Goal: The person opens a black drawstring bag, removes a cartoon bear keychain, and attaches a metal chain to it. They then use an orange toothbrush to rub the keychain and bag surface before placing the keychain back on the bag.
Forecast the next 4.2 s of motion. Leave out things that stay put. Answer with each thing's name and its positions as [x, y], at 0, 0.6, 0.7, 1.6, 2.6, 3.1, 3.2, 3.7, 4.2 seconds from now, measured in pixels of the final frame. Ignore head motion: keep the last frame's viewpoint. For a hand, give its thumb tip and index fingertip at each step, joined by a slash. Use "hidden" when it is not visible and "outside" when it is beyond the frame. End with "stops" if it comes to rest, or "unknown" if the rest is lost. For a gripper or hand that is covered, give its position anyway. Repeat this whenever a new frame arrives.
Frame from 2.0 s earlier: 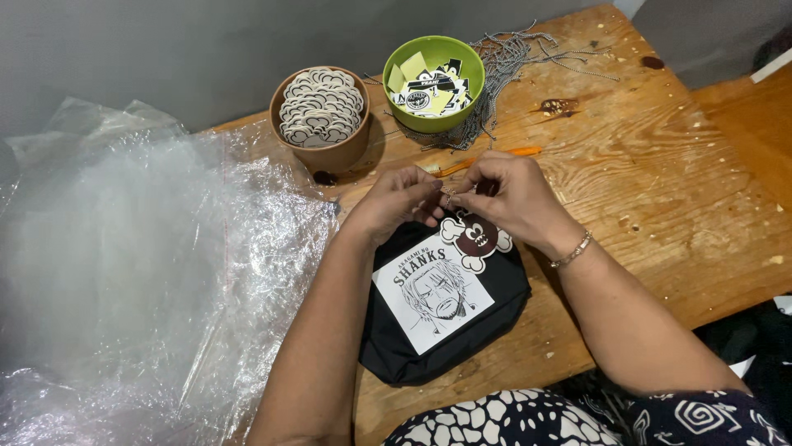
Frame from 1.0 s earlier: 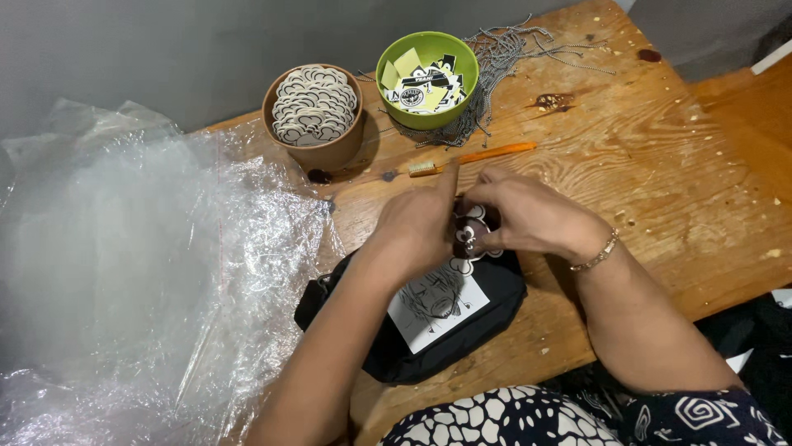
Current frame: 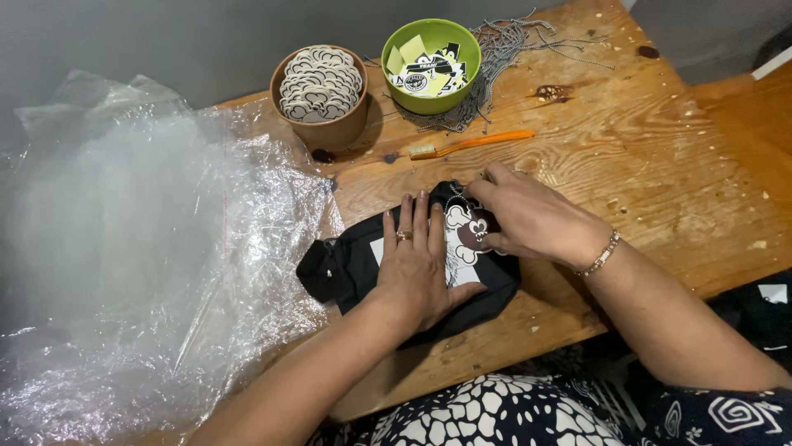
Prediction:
black pouch with white Shanks print: [421, 266] [424, 249] [423, 248] [424, 242] [428, 243] [429, 243] [430, 237] [426, 230] [425, 231]
brown cartoon crossbones keychain: [476, 233] [470, 239] [468, 239] [480, 221] [471, 217] stops
orange toothbrush: [473, 142] [473, 142] [473, 142] [473, 142] [419, 148] [484, 167] [488, 166] [500, 141] [468, 188]
left hand: [491, 290]/[436, 208] [476, 270]/[428, 195] [476, 272]/[426, 200] [459, 297]/[416, 202] [460, 261]/[426, 214] [456, 262]/[426, 215] [458, 262]/[426, 213] [458, 254]/[405, 201] [460, 253]/[390, 203]
right hand: [483, 245]/[477, 205] [485, 238]/[482, 202] [475, 245]/[463, 211] [424, 270]/[421, 217] [425, 146]/[414, 147] [481, 167]/[486, 163] [485, 166]/[490, 163] [507, 147]/[504, 140] [490, 201]/[473, 201]

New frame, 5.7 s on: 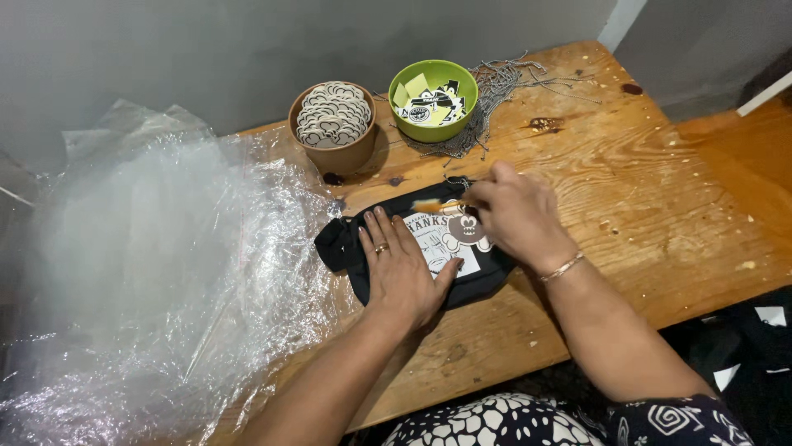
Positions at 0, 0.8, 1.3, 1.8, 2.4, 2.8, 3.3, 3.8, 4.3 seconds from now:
orange toothbrush: [471, 202] [448, 209] [444, 209] [440, 211] [425, 228] [439, 216] [439, 219] [459, 193] [491, 188]
left hand: [460, 264]/[394, 219] [460, 262]/[397, 222] [458, 267]/[399, 204] [458, 267]/[376, 209] [448, 269]/[375, 207] [453, 269]/[380, 208] [451, 272]/[383, 208] [434, 235]/[401, 218] [443, 223]/[406, 192]
right hand: [480, 206]/[471, 204] [456, 215]/[444, 212] [451, 215]/[443, 216] [448, 219]/[439, 221] [436, 234]/[421, 230] [451, 230]/[434, 219] [447, 230]/[433, 226] [471, 198]/[463, 193] [504, 193]/[487, 190]

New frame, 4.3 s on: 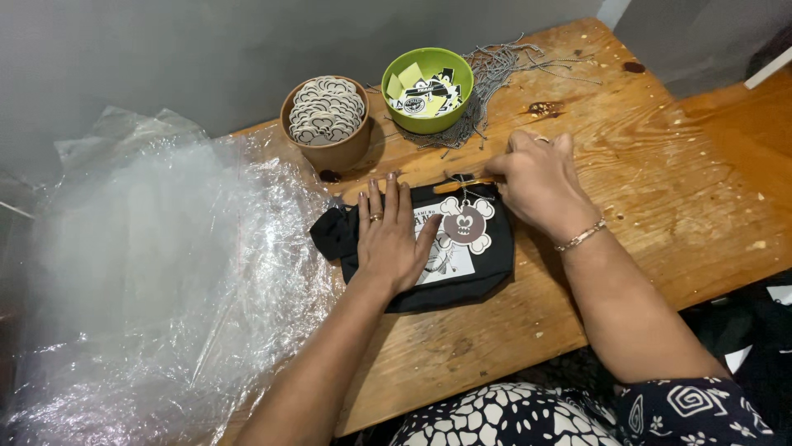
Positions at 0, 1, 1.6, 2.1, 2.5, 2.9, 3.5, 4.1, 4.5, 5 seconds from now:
orange toothbrush: [491, 180] [473, 186] [448, 246] [442, 269] [483, 255] [545, 241] [528, 207] [505, 160] [480, 172] [460, 188]
left hand: [443, 218]/[404, 187] [430, 204]/[387, 180] [404, 195]/[391, 183] [423, 202]/[401, 180] [426, 206]/[402, 181] [415, 214]/[401, 176] [448, 240]/[440, 207] [470, 255]/[445, 195] [388, 218]/[351, 174] [394, 212]/[348, 171]
right hand: [505, 184]/[487, 181] [484, 188]/[465, 191] [456, 247]/[445, 251] [455, 267]/[433, 270] [509, 271]/[482, 258] [558, 246]/[544, 228] [541, 208]/[528, 201] [526, 162]/[515, 151] [500, 178]/[488, 171] [483, 186]/[470, 199]

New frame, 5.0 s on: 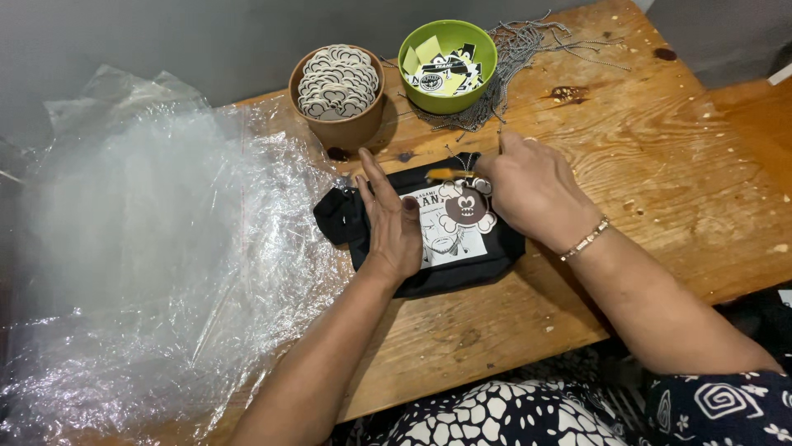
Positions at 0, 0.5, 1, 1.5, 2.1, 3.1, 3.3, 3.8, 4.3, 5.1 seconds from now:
black pouch with white Shanks print: [432, 228] [434, 227] [434, 227] [433, 227] [433, 224] [431, 226] [433, 229] [437, 231] [445, 235] [467, 208]
orange toothbrush: [480, 175] [478, 173] [525, 266] [580, 206] [552, 163] [557, 170] [573, 171] stops
left hand: [410, 197]/[361, 150] [414, 192]/[369, 147] [431, 189]/[417, 161] [461, 214]/[445, 168] [484, 248]/[453, 195] [484, 243]/[461, 195] [488, 247]/[458, 197] [473, 230]/[440, 213] [462, 223]/[438, 201] [410, 195]/[383, 174]
right hand: [502, 173]/[487, 186] [498, 175]/[482, 188] [554, 262]/[526, 262] [621, 213]/[597, 199] [560, 172]/[551, 159] [531, 165]/[535, 151] [449, 169]/[443, 155] [439, 184]/[436, 169] [448, 188]/[447, 174] [491, 172]/[485, 165]

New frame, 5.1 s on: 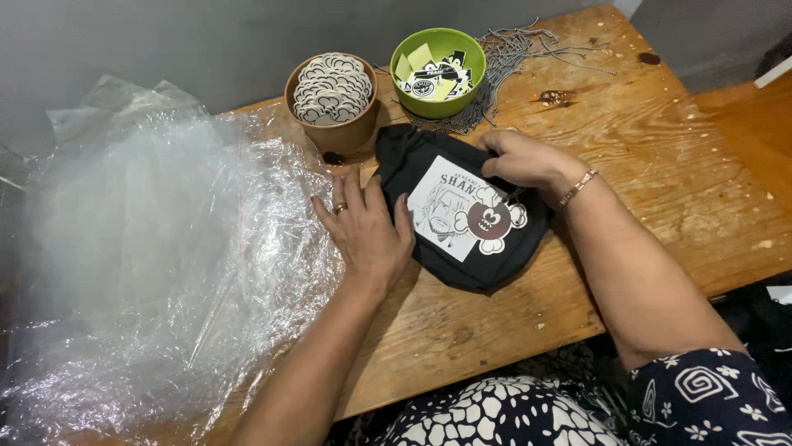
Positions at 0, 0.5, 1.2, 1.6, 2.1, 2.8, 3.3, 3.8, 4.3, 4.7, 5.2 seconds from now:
black pouch with white Shanks print: [460, 211] [438, 224] [444, 251] [438, 258] [439, 257] [441, 256] [442, 255] [447, 245] [433, 241] [428, 234] [428, 231]
left hand: [403, 197]/[376, 178] [417, 198]/[372, 178] [399, 178]/[370, 167] [400, 177]/[370, 162] [413, 184]/[377, 160] [412, 179]/[394, 158] [399, 178]/[384, 185] [420, 183]/[392, 155] [438, 206]/[416, 170] [450, 221]/[417, 180] [448, 224]/[430, 178]
right hand: [482, 175]/[477, 169] [465, 215]/[460, 168] [449, 194]/[434, 159] [444, 194]/[429, 167] [419, 154]/[403, 133] [431, 222]/[423, 205] [460, 175]/[449, 189] [436, 204]/[441, 208] [441, 199]/[459, 195] [441, 194]/[466, 188] [450, 157]/[446, 152]

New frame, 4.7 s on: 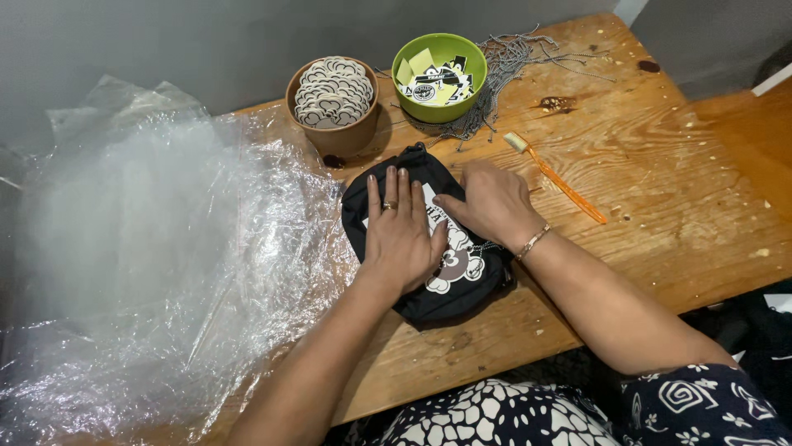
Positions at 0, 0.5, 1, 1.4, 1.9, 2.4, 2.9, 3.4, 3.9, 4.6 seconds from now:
white sticker with round black logo: [424, 93] [424, 93] [423, 92] [422, 87] [426, 126] [444, 71] [426, 78] [406, 186] [408, 208] [402, 210]
left hand: [449, 225]/[417, 183] [448, 228]/[430, 181] [448, 227]/[431, 180] [448, 229]/[431, 180] [432, 210]/[424, 186] [408, 194]/[413, 192] [408, 194]/[413, 195] [383, 180]/[389, 175] [396, 201]/[400, 189] [390, 199]/[398, 187]
right hand: [441, 198]/[466, 192] [450, 161]/[446, 156] [417, 97]/[433, 76] [426, 85]/[434, 83] [438, 126]/[437, 116] [452, 67]/[449, 63] [435, 75]/[441, 71] [421, 186]/[420, 177] [419, 201]/[414, 195] [412, 200]/[407, 194]

